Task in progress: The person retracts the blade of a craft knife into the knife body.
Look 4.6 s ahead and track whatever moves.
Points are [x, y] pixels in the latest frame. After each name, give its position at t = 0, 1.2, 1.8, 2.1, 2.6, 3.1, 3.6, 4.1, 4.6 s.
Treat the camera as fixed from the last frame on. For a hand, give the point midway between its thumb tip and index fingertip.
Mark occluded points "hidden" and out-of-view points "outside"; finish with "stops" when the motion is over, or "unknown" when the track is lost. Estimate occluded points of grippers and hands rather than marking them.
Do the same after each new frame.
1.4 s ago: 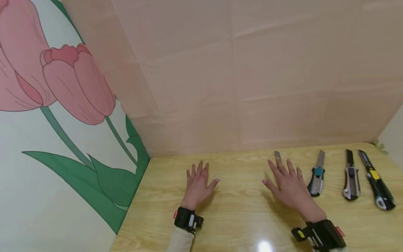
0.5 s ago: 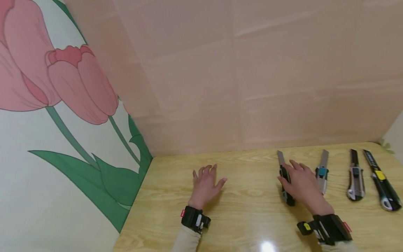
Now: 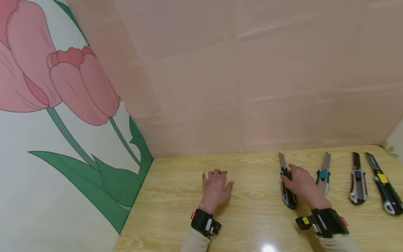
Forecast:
black and silver craft knife: [287, 184] [262, 179] [253, 172] stops
left hand: [241, 177] [262, 186] [263, 191] [262, 191] [261, 194] [260, 193] stops
right hand: [296, 172] [273, 168] [262, 161] [258, 161] stops

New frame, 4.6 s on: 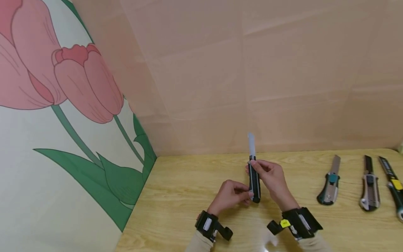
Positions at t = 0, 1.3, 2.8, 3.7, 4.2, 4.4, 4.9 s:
black and silver craft knife: [254, 176] [254, 178] [254, 176] [252, 174] [250, 173] [249, 172] [246, 170]
left hand: [263, 194] [264, 195] [263, 191] [260, 187] [259, 187] [258, 185] [255, 183]
right hand: [262, 161] [260, 163] [260, 164] [258, 163] [257, 165] stops

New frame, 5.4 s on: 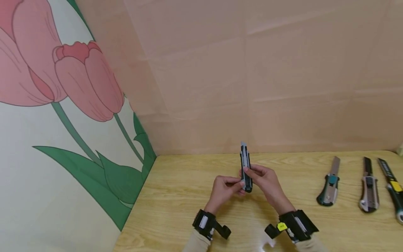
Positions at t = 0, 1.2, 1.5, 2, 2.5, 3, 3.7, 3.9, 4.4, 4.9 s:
black and silver craft knife: [246, 169] [247, 171] [247, 177] [249, 190] [243, 198] [241, 200] [247, 205] stops
left hand: [255, 182] [254, 185] [254, 190] [255, 204] [246, 210] [243, 201] [246, 191] [247, 186] [251, 176] [262, 175]
right hand: [255, 167] [252, 173] [256, 176] [259, 183] [253, 191] [251, 192] [268, 179] [279, 174] [320, 162] [336, 176]

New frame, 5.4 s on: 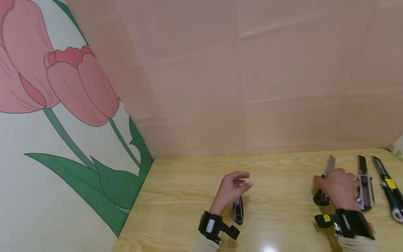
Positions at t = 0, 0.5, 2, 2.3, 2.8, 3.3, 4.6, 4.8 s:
craft knife with teal slider: [325, 184] [323, 183] [280, 172] [275, 173] [267, 173] [264, 171] stops
left hand: [262, 179] [262, 180] [271, 187] [276, 189] [276, 191] [272, 188] stops
right hand: [336, 180] [336, 185] [289, 165] [284, 164] [278, 163] [273, 164] [276, 161] [276, 161]

